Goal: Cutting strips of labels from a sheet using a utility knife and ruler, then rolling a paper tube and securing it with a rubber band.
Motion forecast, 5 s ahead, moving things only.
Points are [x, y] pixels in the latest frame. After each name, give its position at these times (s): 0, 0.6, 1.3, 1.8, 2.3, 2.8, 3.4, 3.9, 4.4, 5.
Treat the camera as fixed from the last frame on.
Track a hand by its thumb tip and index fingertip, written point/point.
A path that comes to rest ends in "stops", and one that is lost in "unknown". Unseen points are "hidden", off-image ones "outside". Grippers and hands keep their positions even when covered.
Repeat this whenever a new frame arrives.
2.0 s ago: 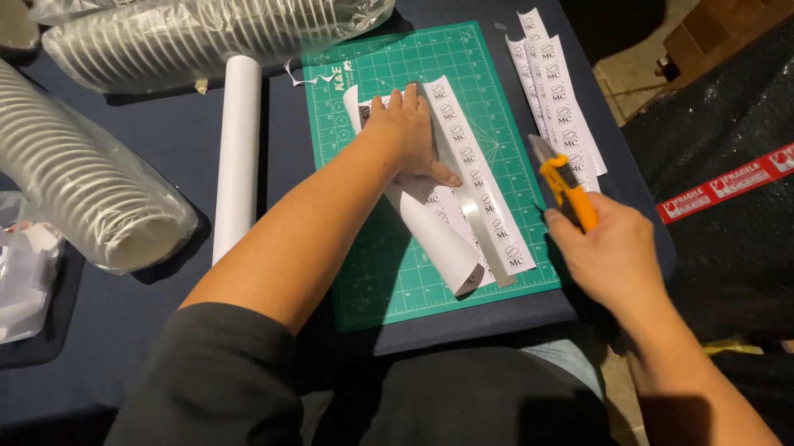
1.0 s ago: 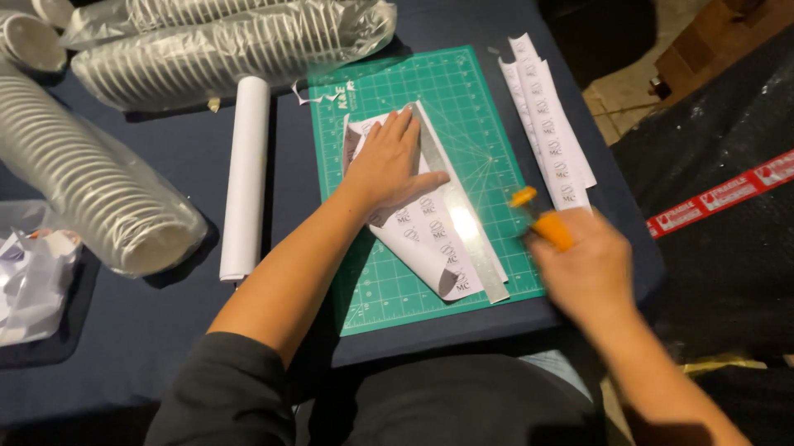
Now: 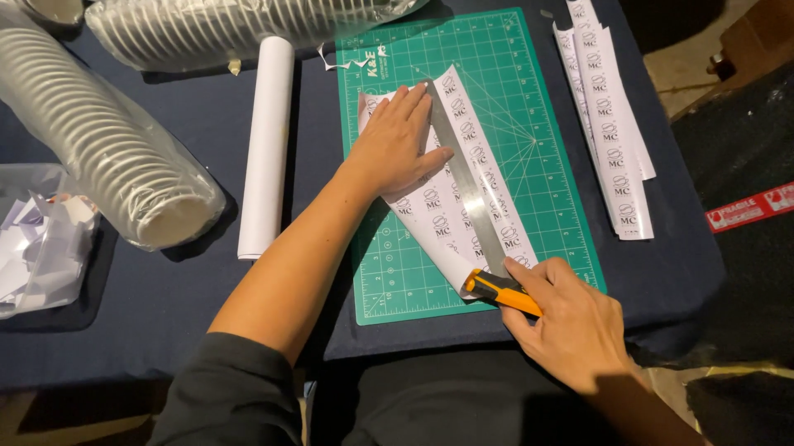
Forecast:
orange and black utility knife: [502, 291] [501, 293] [504, 303] [507, 307] [506, 310] [506, 309] [504, 309] [503, 308] [505, 309] [564, 202]
left hand: [451, 151]/[428, 93] [450, 150]/[429, 93] [451, 150]/[430, 95] [453, 150]/[432, 95] [452, 149]/[432, 95] [451, 149]/[432, 96] [450, 150]/[431, 95] [451, 150]/[430, 96] [465, 188]/[429, 93] [464, 195]/[431, 90]
right hand: [509, 306]/[508, 261] [511, 307]/[512, 261] [518, 311]/[520, 283] [520, 306]/[524, 293] [519, 310]/[524, 298] [517, 311]/[524, 298] [517, 309]/[520, 297] [516, 310]/[518, 296] [514, 316]/[517, 293] [567, 233]/[563, 204]

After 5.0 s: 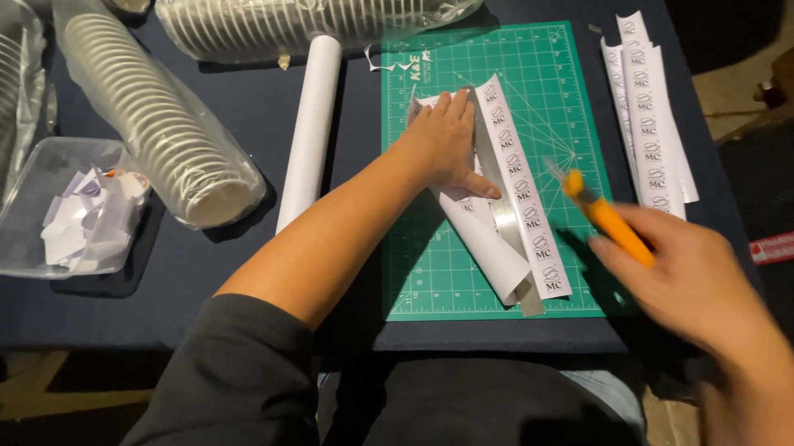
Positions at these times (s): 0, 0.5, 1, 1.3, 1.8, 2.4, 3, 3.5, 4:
orange and black utility knife: [603, 217] [495, 113] [492, 111] [490, 111] [487, 111] [503, 161] [529, 234] [548, 291] [561, 329]
right hand: [604, 248]/[601, 219] [499, 138]/[499, 97] [499, 136]/[497, 98] [496, 138]/[492, 101] [498, 141]/[492, 112] [523, 188]/[504, 163] [544, 277]/[536, 219] [563, 344]/[554, 278] [573, 393]/[572, 320]

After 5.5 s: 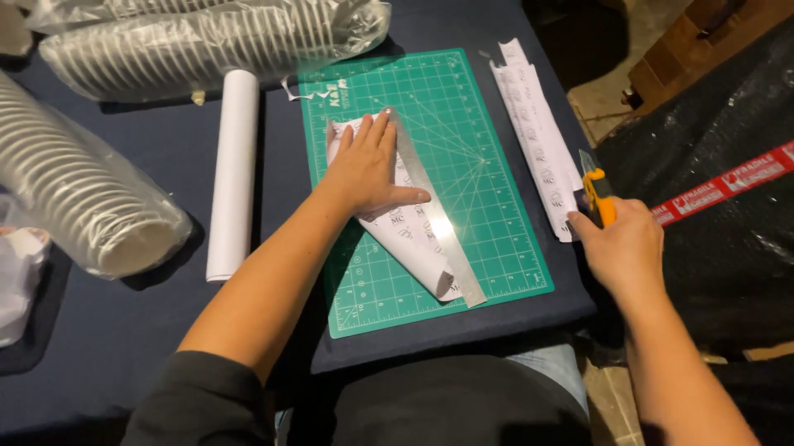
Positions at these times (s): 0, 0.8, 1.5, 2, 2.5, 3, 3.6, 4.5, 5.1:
orange and black utility knife: [598, 196] [463, 269] [480, 262] [470, 280] [473, 281] [472, 281] [474, 284] [473, 292] [471, 292]
steel ruler: [433, 207] [391, 201] [438, 177] [431, 184] [430, 184] [432, 182] [434, 184] stops
curled sheet of printed labels: [402, 221] [378, 220] [422, 191] [416, 195] stops
left hand: [428, 196]/[393, 120] [365, 189]/[340, 176] [428, 158]/[404, 124] [418, 148]/[402, 123] [417, 148]/[401, 111] stops
right hand: [573, 216]/[594, 223] [455, 284]/[486, 288] [482, 273]/[480, 254] [474, 298]/[467, 247] [481, 296]/[471, 249] [481, 294]/[472, 248] [481, 295]/[477, 256] [473, 290]/[482, 275] [473, 289]/[482, 276]

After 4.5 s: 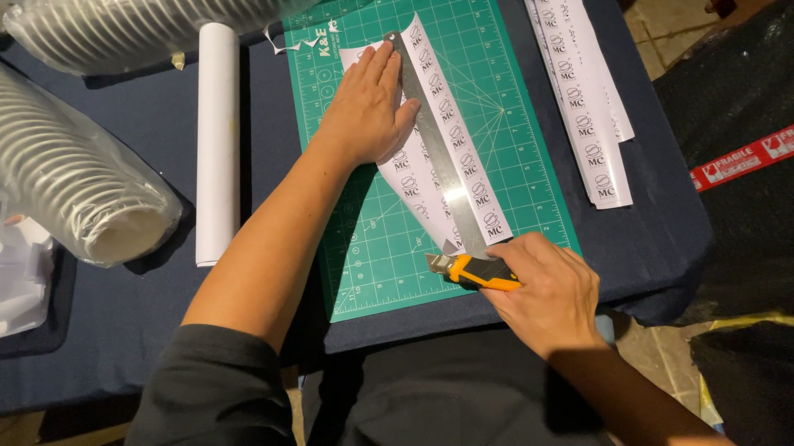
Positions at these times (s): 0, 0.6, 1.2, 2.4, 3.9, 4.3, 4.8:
orange and black utility knife: [479, 273] [477, 273] [476, 272] [477, 271] [416, 55] [409, 51] [401, 51]
right hand: [480, 270]/[489, 254] [479, 269]/[489, 255] [473, 274]/[487, 257] [482, 276]/[489, 262] [428, 65]/[419, 37] [424, 64]/[414, 37] [421, 67]/[421, 65]

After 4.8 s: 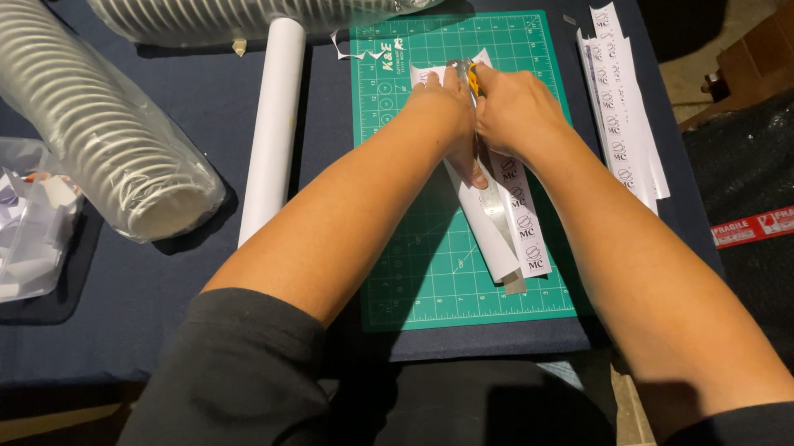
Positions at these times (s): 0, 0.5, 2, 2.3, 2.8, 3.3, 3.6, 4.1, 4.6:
orange and black utility knife: [474, 82] [482, 104] [526, 256] [535, 291] [549, 328] [551, 239] [649, 216] [602, 233] [525, 271]
steel ruler: [485, 180] [485, 178] [488, 177] [486, 178] [485, 177] [486, 177] [488, 177] [503, 173] [490, 166]
curled sheet of printed labels: [473, 195] [474, 194] [475, 196] [472, 195] [471, 194] [462, 186] [459, 190] [479, 188] [471, 174]
strip of printed labels: hidden hidden hidden [509, 164] [509, 164] [510, 167] [588, 138] [636, 153] [636, 153]
left hand: [485, 191]/[477, 80] [486, 191]/[480, 81] [492, 193]/[474, 88] [495, 194]/[473, 101] [490, 195]/[474, 97] [482, 191]/[466, 72] [492, 187]/[459, 86] [508, 183]/[469, 87] [476, 128]/[446, 97]
right hand: [491, 100]/[488, 98] [498, 122]/[499, 127] [537, 293]/[534, 240] [547, 335]/[543, 277] [560, 373]/[560, 314] [538, 262]/[557, 251] [618, 235]/[639, 246] [583, 247]/[607, 243] [524, 288]/[529, 262]

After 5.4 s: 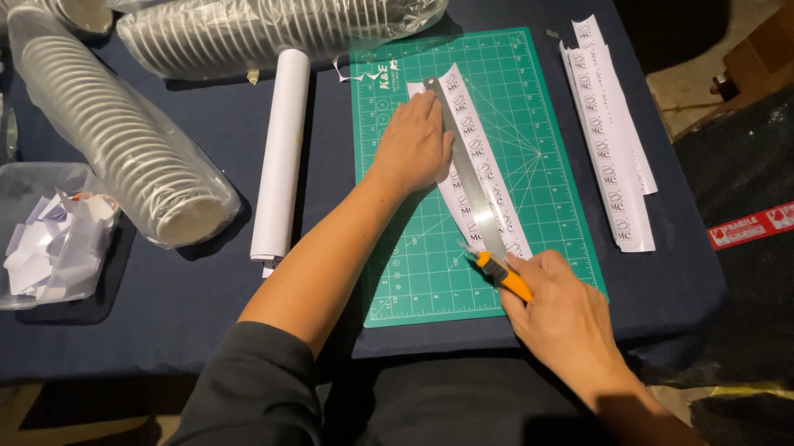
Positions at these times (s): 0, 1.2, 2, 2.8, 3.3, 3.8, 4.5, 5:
orange and black utility knife: [502, 276] [497, 286] stops
left hand: [453, 134]/[438, 117] [447, 134]/[435, 102] [446, 135]/[434, 100] [446, 134]/[434, 100] [447, 134]/[435, 100] [448, 133]/[438, 113] [448, 135]/[437, 108] [446, 134]/[435, 100]

